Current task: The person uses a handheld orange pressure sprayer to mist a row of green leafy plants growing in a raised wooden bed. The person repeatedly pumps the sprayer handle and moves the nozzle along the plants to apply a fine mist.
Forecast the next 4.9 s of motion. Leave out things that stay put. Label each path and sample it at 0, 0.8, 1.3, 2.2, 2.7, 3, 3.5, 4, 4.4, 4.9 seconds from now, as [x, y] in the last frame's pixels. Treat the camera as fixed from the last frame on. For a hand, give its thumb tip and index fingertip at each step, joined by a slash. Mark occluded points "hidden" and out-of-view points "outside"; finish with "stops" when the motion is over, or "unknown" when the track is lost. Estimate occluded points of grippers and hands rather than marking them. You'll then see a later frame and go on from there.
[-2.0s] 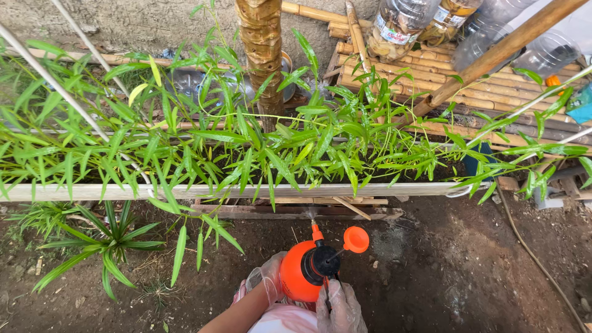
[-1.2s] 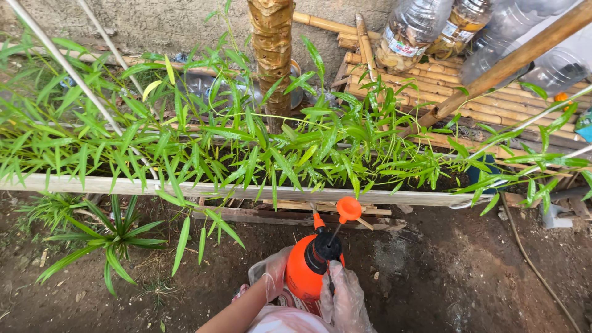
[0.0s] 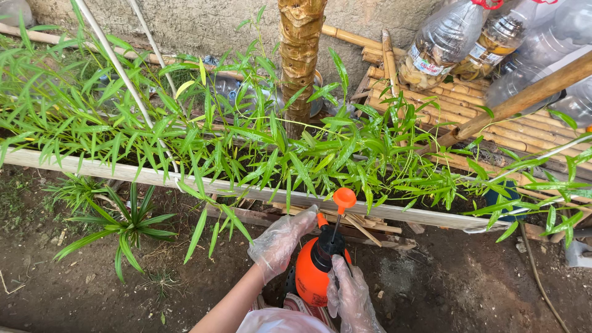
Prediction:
orange pressure sprayer: [323, 264] [320, 261] [321, 266] [328, 253] [320, 254] [322, 252] [343, 260] [368, 275] [355, 279] [308, 276]
left hand: [308, 219]/[316, 211] [336, 256]/[336, 238] [337, 265]/[337, 243] [337, 251]/[335, 227] [334, 251]/[334, 228] [336, 249]/[334, 230] [357, 257]/[353, 235] [379, 279]/[378, 257] [368, 277]/[368, 256] [322, 268]/[320, 255]
right hand: [339, 255]/[333, 273] [318, 269]/[318, 270] [318, 274]/[320, 274] [321, 257]/[327, 256] [317, 259]/[321, 250] [318, 257]/[325, 252] [341, 261]/[352, 259] [366, 274]/[369, 273] [348, 280]/[352, 281] [297, 282]/[302, 272]

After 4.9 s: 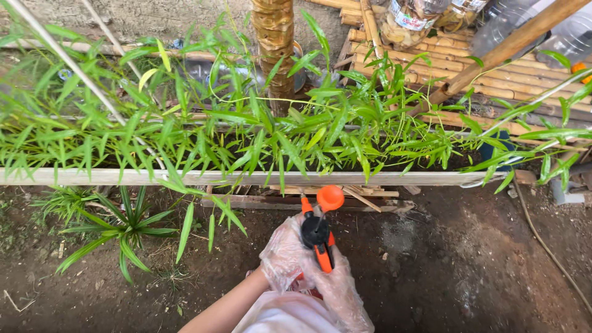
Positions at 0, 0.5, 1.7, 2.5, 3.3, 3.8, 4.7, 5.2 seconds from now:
orange pressure sprayer: [313, 252] [293, 249] [304, 250] [312, 240] [313, 240] [313, 232] [284, 237] [285, 249]
left hand: [325, 242]/[322, 229] [304, 254]/[296, 233] [318, 248]/[314, 225] [328, 243]/[324, 220] [328, 245]/[323, 220] [310, 253]/[311, 261] [310, 251]/[300, 259] [307, 259]/[294, 262]
right hand: [303, 260]/[307, 249] [310, 265]/[298, 264] [324, 257]/[315, 267] [330, 250]/[319, 264] [333, 249]/[322, 257] [327, 244]/[309, 246] [348, 220]/[368, 187] [289, 220]/[295, 214]

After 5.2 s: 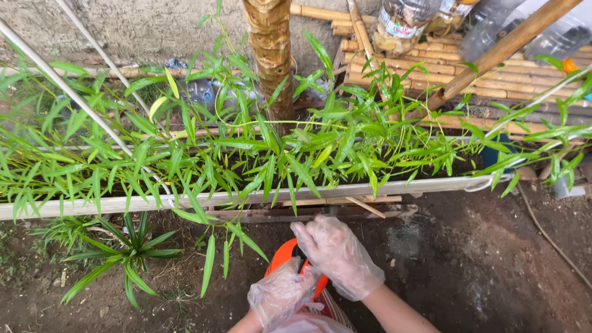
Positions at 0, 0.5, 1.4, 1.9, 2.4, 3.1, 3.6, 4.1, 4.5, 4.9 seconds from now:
orange pressure sprayer: [296, 264] [302, 252] [288, 272] [273, 268] [283, 277] [301, 278] [306, 275] [305, 289] [304, 284] [309, 270]
left hand: [319, 272]/[304, 276] [323, 260]/[305, 268] [310, 271]/[306, 269] [300, 266]/[292, 266] [305, 275]/[298, 275] [324, 271]/[318, 267] [321, 275]/[311, 280] [322, 290]/[321, 279] [327, 278]/[325, 275] [322, 275]/[312, 285]
right hand: [299, 235]/[304, 228] [330, 221]/[323, 204] [286, 243]/[287, 235] [277, 240]/[274, 225] [302, 229]/[308, 222] [305, 236]/[310, 236] [325, 215]/[336, 229] [321, 229]/[319, 219] [304, 242]/[300, 229] [336, 210]/[341, 216]

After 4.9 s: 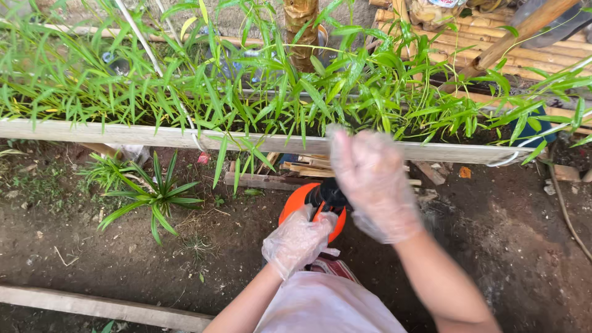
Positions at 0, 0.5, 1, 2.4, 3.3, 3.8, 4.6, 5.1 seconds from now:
orange pressure sprayer: [313, 209] [304, 243] [310, 215] [336, 214] [323, 212] [281, 226] [301, 219] [292, 224]
left hand: [327, 225]/[316, 235] [325, 231]/[318, 241] [325, 225]/[313, 231] [368, 222]/[352, 237] [330, 245]/[330, 239] [288, 259]/[295, 257] [268, 248]/[273, 233] [253, 219]/[298, 229]
right hand: [342, 140]/[347, 149] [309, 195]/[309, 186] [356, 139]/[352, 129] [374, 219]/[359, 219] [329, 224]/[335, 219] [299, 228]/[299, 226] [323, 223]/[319, 224] [338, 225]/[314, 222]

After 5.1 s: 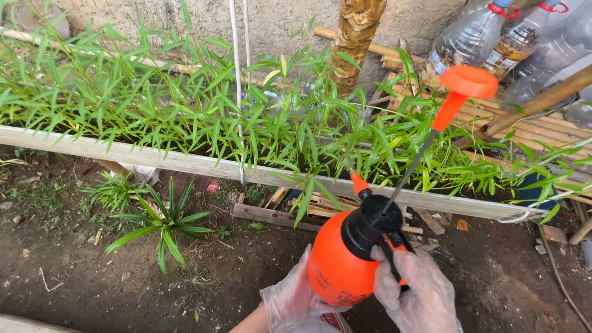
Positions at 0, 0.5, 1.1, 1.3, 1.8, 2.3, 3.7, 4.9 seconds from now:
orange pressure sprayer: [352, 253] [337, 269] [303, 272] [307, 271] [347, 274] [347, 241] [341, 240] [341, 245]
left hand: [307, 244]/[345, 258] [335, 245]/[356, 243] [297, 249]/[320, 243] [296, 248]/[320, 245] [351, 250]/[370, 256] [349, 227]/[365, 232] [343, 226]/[359, 234] [325, 250]/[337, 259]
right hand: [415, 257]/[380, 252] [381, 274]/[363, 270] [342, 257]/[322, 264] [348, 259]/[325, 269] [374, 261]/[355, 274] [362, 224]/[349, 242] [354, 215]/[345, 232] [358, 215]/[348, 233]

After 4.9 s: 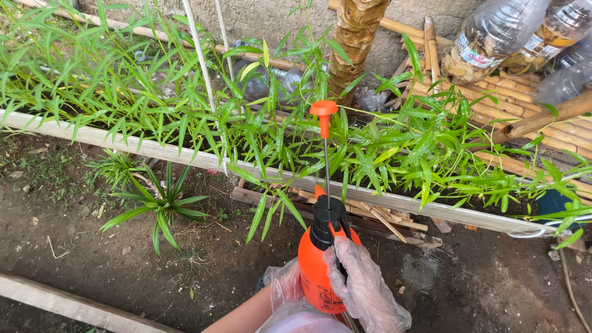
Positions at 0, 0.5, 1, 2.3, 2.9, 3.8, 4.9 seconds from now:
orange pressure sprayer: [328, 259] [344, 268] [351, 278] [366, 271] [368, 268] [376, 266] [388, 260]
left hand: [315, 257]/[327, 266] [339, 253]/[355, 266] [327, 243]/[343, 252] [377, 214]/[385, 222] [368, 246]/[369, 240] [396, 281]/[396, 248] [407, 257]/[403, 238]
right hand: [343, 239]/[330, 258] [366, 250]/[350, 267] [377, 285]/[371, 286] [390, 289]/[378, 290] [389, 282]/[379, 282] [393, 280]/[382, 282] [409, 260]/[397, 269]

